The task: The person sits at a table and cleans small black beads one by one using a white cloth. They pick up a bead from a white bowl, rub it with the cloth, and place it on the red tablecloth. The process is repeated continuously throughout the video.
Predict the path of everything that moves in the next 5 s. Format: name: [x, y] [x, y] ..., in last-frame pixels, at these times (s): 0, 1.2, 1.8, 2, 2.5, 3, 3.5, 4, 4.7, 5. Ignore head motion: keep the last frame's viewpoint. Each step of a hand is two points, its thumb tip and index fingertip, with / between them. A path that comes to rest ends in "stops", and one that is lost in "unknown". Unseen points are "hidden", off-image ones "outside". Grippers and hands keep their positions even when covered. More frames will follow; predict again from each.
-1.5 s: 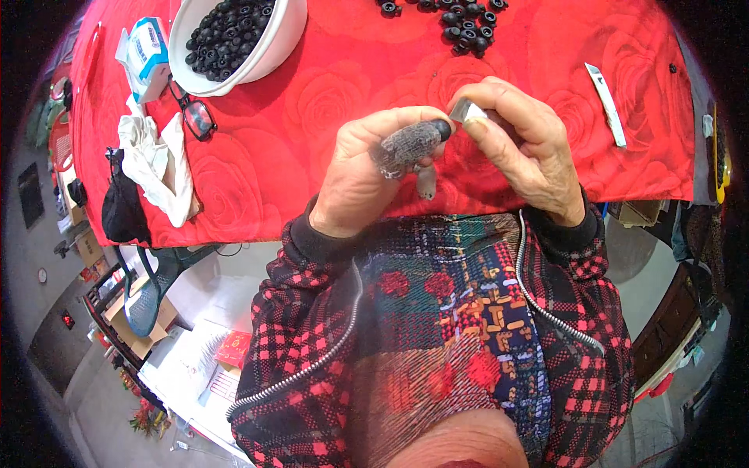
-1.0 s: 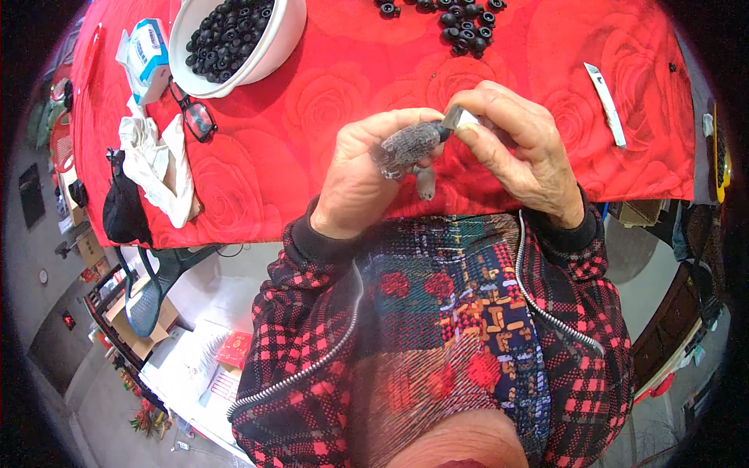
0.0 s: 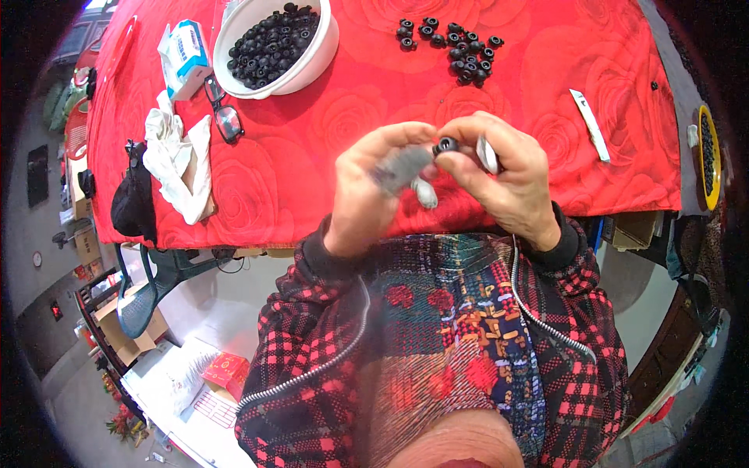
small blade with white wrapped handle: [487, 154] [474, 143] [463, 140] [465, 140] [462, 152] [465, 132] [460, 139] [465, 159] [497, 161] [494, 148]
black bead: [447, 145] [446, 153] [449, 152] [451, 153] [446, 150] [441, 147] [446, 152] [450, 139] [272, 72] hidden
left hand: [419, 155]/[431, 136] [431, 159]/[451, 146] [429, 157]/[449, 145] [431, 158]/[450, 147] [422, 143]/[442, 136] [428, 152]/[444, 144] [429, 151]/[447, 147] [432, 149]/[450, 145] [275, 87]/[285, 66] [305, 53]/[306, 36]
right hand: [442, 164]/[444, 137] [480, 153]/[471, 130] [468, 148]/[463, 133] [469, 149]/[463, 135] [462, 177]/[456, 164] [469, 138]/[464, 129] [468, 145]/[460, 137] [458, 162]/[454, 119] [471, 137]/[481, 132] [475, 128]/[484, 124]

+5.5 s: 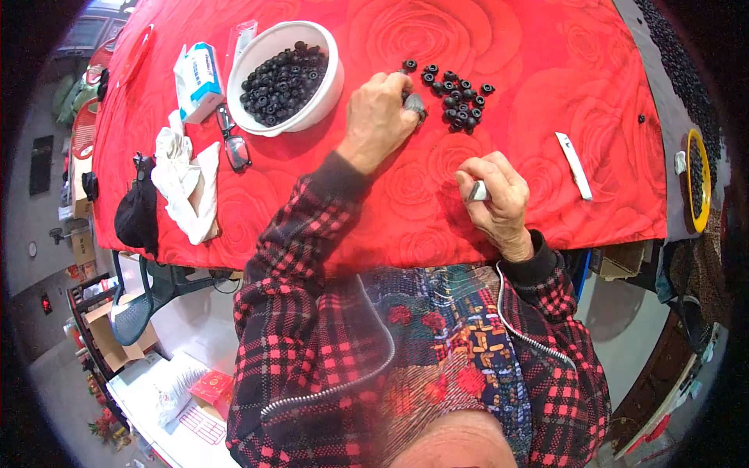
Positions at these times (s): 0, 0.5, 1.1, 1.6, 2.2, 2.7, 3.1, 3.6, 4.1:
small blade with white wrapped handle: [477, 191] [477, 193] [481, 225] [490, 249] [467, 187] [459, 187] stops
black bead: [407, 92] [442, 186] [443, 209] [450, 209] [439, 196] [444, 198] stops
left hand: [415, 98]/[408, 84] [422, 177]/[434, 164] [430, 214]/[444, 214] [433, 209]/[456, 200] [431, 208]/[445, 187] [432, 207]/[447, 186] [429, 209]/[448, 190] [429, 203]/[445, 189] [426, 193]/[443, 185]
right hand: [459, 175]/[467, 169] [444, 198]/[444, 168] [440, 223]/[441, 197] [447, 222]/[456, 198] [469, 196]/[466, 177] [464, 195]/[459, 178] [465, 198]/[459, 180] [461, 196]/[457, 178] [459, 195]/[455, 182]

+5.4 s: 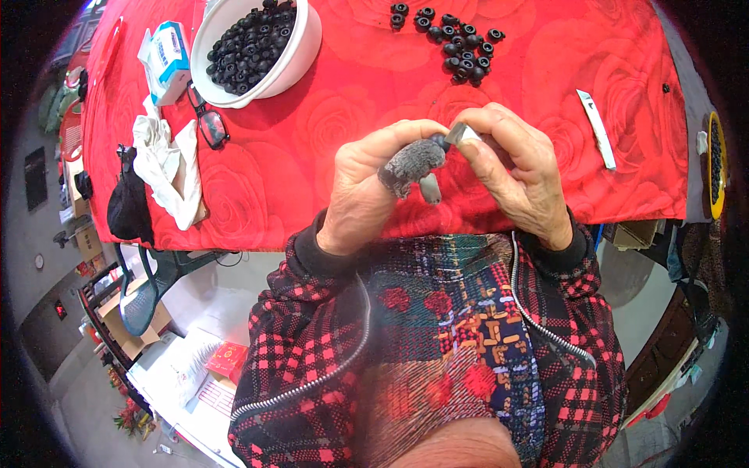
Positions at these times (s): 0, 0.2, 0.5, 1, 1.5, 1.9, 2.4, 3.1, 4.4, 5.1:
small blade with white wrapped handle: [463, 136] [462, 132] [463, 130] [460, 132] [477, 147] [492, 205] [482, 230] [461, 140] [485, 109] [491, 163]
black bead: [440, 143] [439, 141] [438, 138] [439, 140] [437, 142] [448, 189] [437, 147] [439, 151] hidden hidden
black bead: [397, 21] [397, 21] [397, 21] [397, 21] [397, 21] [397, 21] [397, 21] [397, 21] [397, 20] [447, 162]
left hand: [422, 152]/[442, 131] [421, 150]/[441, 129] [419, 147]/[439, 127] [419, 149]/[439, 129] [427, 163]/[426, 126] [425, 190]/[448, 187] [427, 172]/[440, 141] [422, 160]/[441, 139] [407, 27]/[397, 14] [418, 151]/[449, 139]
right hand: [465, 144]/[462, 126] [463, 142]/[460, 124] [462, 140]/[460, 121] [461, 143]/[458, 125] [436, 161]/[441, 137] [449, 204]/[441, 176] [451, 196]/[452, 156] [466, 151]/[459, 125] [488, 116]/[481, 109] [448, 177]/[444, 146]

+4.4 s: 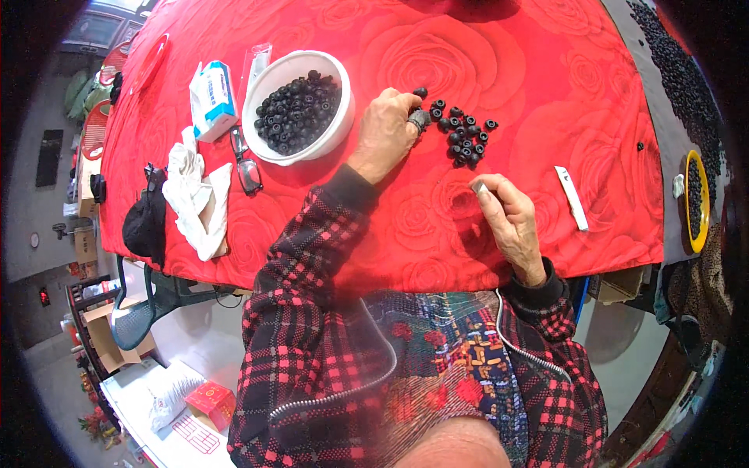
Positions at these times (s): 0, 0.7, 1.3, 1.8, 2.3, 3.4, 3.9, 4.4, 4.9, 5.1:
small blade with white wrapped handle: [479, 187] [480, 230] [477, 255] [484, 236] [462, 219] [467, 224] [466, 220] [462, 219] [462, 213] [461, 212]
black bead: [415, 106] [446, 230] [445, 235] [438, 226] [444, 230] [451, 235] [450, 231] [448, 227] [447, 222] [446, 221]
left hand: [423, 113]/[416, 100] [426, 219]/[449, 211] [432, 250]/[446, 228] [429, 237]/[444, 217] [435, 240]/[448, 218] [440, 240]/[456, 222] [438, 237]/[454, 219] [433, 233]/[450, 217] [429, 226]/[446, 213] [428, 224]/[446, 212]
right hand: [481, 193]/[476, 187] [447, 241]/[446, 216] [441, 248]/[443, 222] [466, 248]/[469, 218] [466, 225]/[465, 212] [470, 228]/[469, 214] [467, 226]/[465, 213] [466, 224]/[464, 212] [463, 219]/[462, 207] [462, 218]/[461, 206]

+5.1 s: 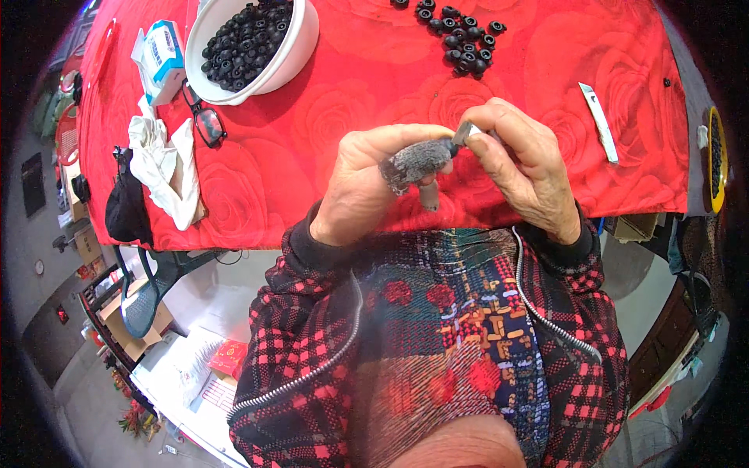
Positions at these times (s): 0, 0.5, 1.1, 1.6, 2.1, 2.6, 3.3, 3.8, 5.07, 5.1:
small blade with white wrapped handle: [468, 133] [464, 135] [482, 149] [461, 120] [458, 121] [482, 125] [488, 180] [491, 198] [490, 140] [496, 140]
black bead: [449, 147] [447, 148] [431, 121] [439, 134] [441, 133] [435, 129] [446, 163] [390, 115] hidden hidden
black bead: [399, 2] [399, 2] [399, 2] [399, 2] [399, 2] [399, 2] [399, 2] [399, 2] [408, 5] [418, 11]
left hand: [425, 152]/[448, 135] [421, 151]/[447, 138] [412, 126]/[433, 113] [418, 142]/[440, 122] [419, 140]/[442, 123] [424, 144]/[433, 112] [424, 177]/[446, 154] [364, 129]/[377, 104] [395, 8]/outside [400, 16]/[409, 4]
right hand: [471, 142]/[468, 126] [469, 143]/[464, 126] [479, 151]/[470, 148] [468, 128]/[465, 118] [464, 128]/[460, 116] [461, 137]/[459, 118] [449, 175]/[440, 147] [455, 154]/[462, 143] [468, 123]/[475, 112] [471, 122]/[477, 111]

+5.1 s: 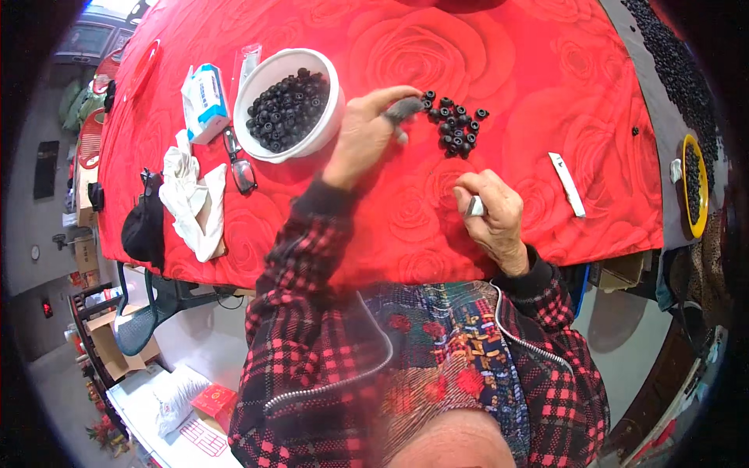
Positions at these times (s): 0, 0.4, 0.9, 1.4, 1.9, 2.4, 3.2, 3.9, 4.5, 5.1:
small blade with white wrapped handle: [475, 207] [470, 218] [481, 260] [461, 212] [456, 212] [455, 215] [456, 221] [453, 204] [451, 210] [468, 205]
black bead: [419, 103] [431, 216] [441, 230] [437, 226] [440, 223] [440, 225] [442, 227] [435, 216] [437, 218] [427, 204]
left hand: [405, 106]/[413, 94] [415, 208]/[430, 202] [434, 246]/[450, 221] [427, 233]/[442, 214] [425, 229]/[440, 210] [422, 229]/[439, 214] [426, 229]/[443, 219] [417, 220]/[435, 206] [419, 222]/[438, 211] [421, 217]/[424, 193]
right hand: [455, 194]/[460, 185] [438, 224]/[432, 194] [440, 243]/[444, 220] [461, 223]/[457, 204] [456, 224]/[453, 203] [456, 224]/[451, 205] [456, 230]/[451, 217] [452, 213]/[448, 197] [452, 219]/[447, 204] [435, 219]/[439, 198]

